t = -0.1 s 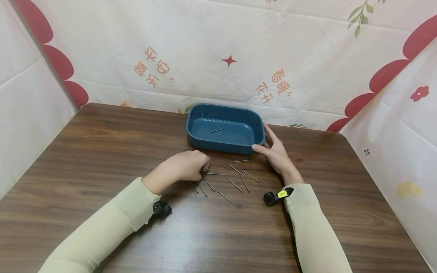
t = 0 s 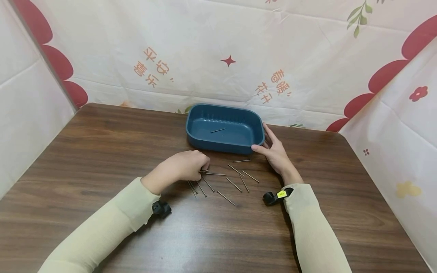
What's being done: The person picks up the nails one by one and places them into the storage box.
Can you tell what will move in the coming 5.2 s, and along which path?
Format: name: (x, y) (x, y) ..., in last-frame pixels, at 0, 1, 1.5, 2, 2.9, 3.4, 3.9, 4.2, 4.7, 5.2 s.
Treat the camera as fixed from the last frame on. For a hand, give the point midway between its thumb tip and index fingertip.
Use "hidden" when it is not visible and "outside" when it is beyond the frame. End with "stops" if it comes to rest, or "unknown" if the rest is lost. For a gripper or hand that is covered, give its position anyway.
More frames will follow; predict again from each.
thin steel nail: (203, 171) (205, 166) (206, 161) (208, 150) (215, 128) (218, 123) (219, 124) (219, 124) stops
left hand: (206, 173) (216, 166) (219, 163) (220, 152) (225, 129) (228, 123) (231, 123) stops

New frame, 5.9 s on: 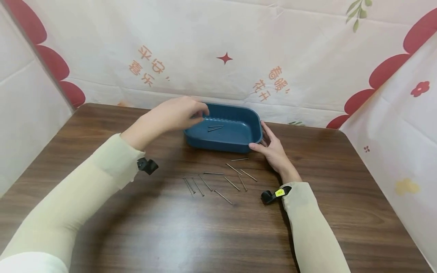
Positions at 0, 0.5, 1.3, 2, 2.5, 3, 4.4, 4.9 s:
thin steel nail: (190, 186) (190, 186) (190, 186) (190, 186) (195, 186) (201, 180) (203, 177) (202, 176)
thin steel nail: (188, 187) (188, 187) (188, 187) (188, 187) (194, 188) (198, 182) (193, 206) (193, 206)
thin steel nail: (198, 187) (198, 187) (198, 187) (198, 187) (200, 188) (207, 185) (208, 181) (208, 181)
left hand: (212, 118) (196, 129) (194, 161) (196, 182) (198, 184) (201, 180) (202, 177) (201, 176)

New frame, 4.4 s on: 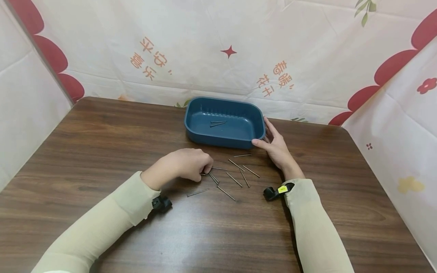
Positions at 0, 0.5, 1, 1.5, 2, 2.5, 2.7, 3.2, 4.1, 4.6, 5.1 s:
thin steel nail: (206, 174) (205, 172) (204, 169) (206, 154) (208, 125) (210, 115) hidden hidden (210, 120) stops
left hand: (205, 173) (204, 172) (204, 170) (211, 152) (215, 125) (217, 114) (220, 112) (221, 115) (223, 109) (220, 111) (210, 150)

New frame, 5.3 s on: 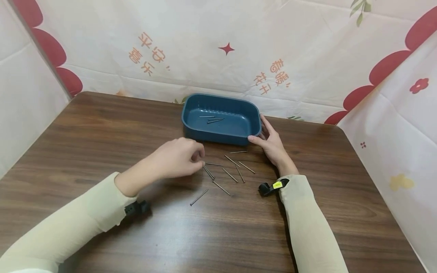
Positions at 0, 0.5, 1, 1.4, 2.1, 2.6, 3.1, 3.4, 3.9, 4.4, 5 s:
thin steel nail: (199, 197) (199, 197) (201, 196) (202, 194) (201, 193) (201, 195) (201, 152) (204, 127) (207, 116) (208, 118) (208, 120)
left hand: (209, 161) (211, 194) (205, 195) (204, 193) (202, 194) (200, 195) (203, 154) (206, 129) (213, 117) (214, 118) (213, 121)

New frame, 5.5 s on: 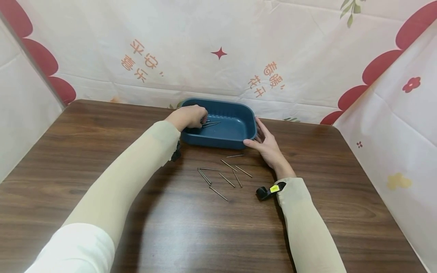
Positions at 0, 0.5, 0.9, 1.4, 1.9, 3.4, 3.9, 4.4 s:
left hand: (209, 125) (208, 124) (210, 120) (216, 120) (221, 134) (218, 167) stops

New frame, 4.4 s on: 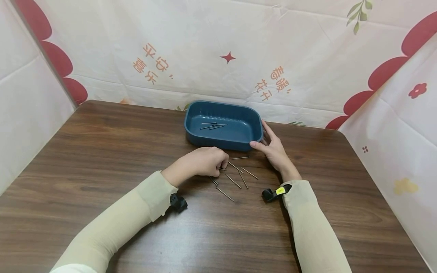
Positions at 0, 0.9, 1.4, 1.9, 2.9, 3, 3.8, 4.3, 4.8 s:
thin steel nail: (220, 168) (222, 161) (221, 137) (221, 123) (221, 119) (220, 119) (218, 122) (218, 123) hidden
left hand: (224, 169) (227, 160) (226, 137) (227, 122) (227, 118) (227, 118) (227, 121) (232, 113) (234, 137)

